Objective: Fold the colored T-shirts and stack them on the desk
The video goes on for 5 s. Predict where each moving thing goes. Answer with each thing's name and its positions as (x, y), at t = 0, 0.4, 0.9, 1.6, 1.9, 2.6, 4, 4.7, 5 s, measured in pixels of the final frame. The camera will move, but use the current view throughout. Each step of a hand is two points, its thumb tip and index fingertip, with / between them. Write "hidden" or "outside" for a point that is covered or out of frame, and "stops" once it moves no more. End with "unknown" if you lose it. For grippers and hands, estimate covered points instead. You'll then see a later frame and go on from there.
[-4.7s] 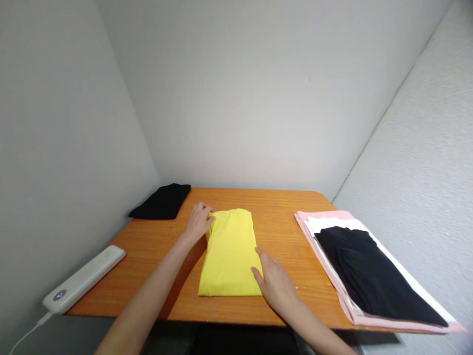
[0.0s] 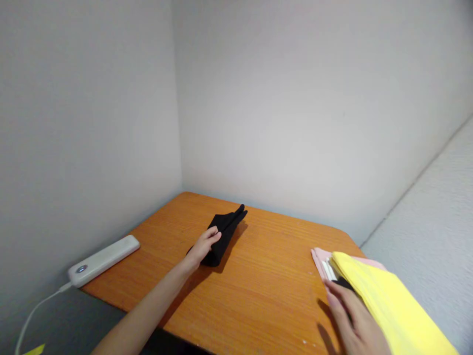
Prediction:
black T-shirt with white logo: (224, 234) (238, 282) (235, 320) outside outside hidden (240, 276) (239, 285) (241, 284)
left hand: (223, 232)/(218, 242) (207, 298)/(212, 286) unknown
right hand: (331, 300)/(324, 283) (274, 280)/(275, 283) (273, 289)/(266, 282) (295, 290)/(298, 289) (278, 313)/(280, 296) unknown

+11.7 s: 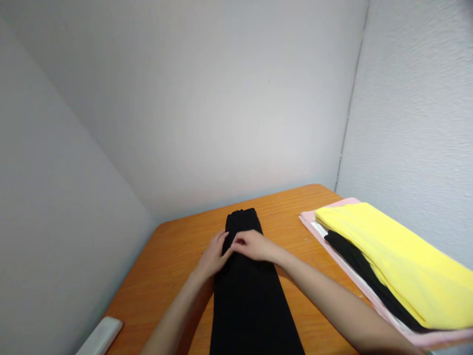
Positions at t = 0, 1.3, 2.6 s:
black T-shirt with white logo: (250, 286) (250, 308) (253, 310)
left hand: (234, 248)/(231, 235) outside/(232, 318) (214, 267)/(215, 271)
right hand: (233, 249)/(233, 249) (265, 274)/(264, 268) (277, 262)/(276, 271)

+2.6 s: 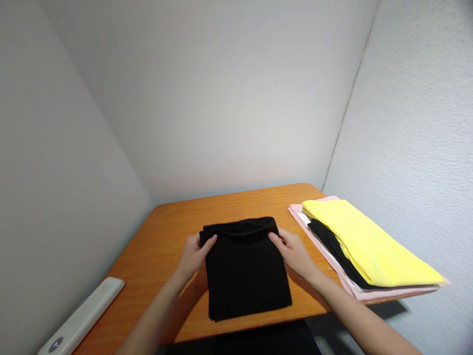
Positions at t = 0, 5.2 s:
black T-shirt with white logo: (245, 268) (312, 224)

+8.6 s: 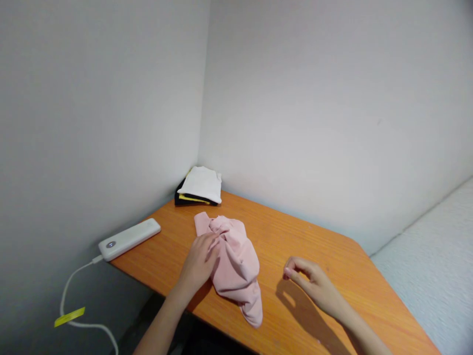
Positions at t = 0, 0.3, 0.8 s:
pink T-shirt: (234, 261) (254, 283) (264, 306)
left hand: (220, 249)/(223, 242) (258, 308)/(265, 290) (256, 289)/(258, 310)
right hand: (286, 269)/(287, 281) (263, 254)/(264, 258) (265, 254)/(266, 255)

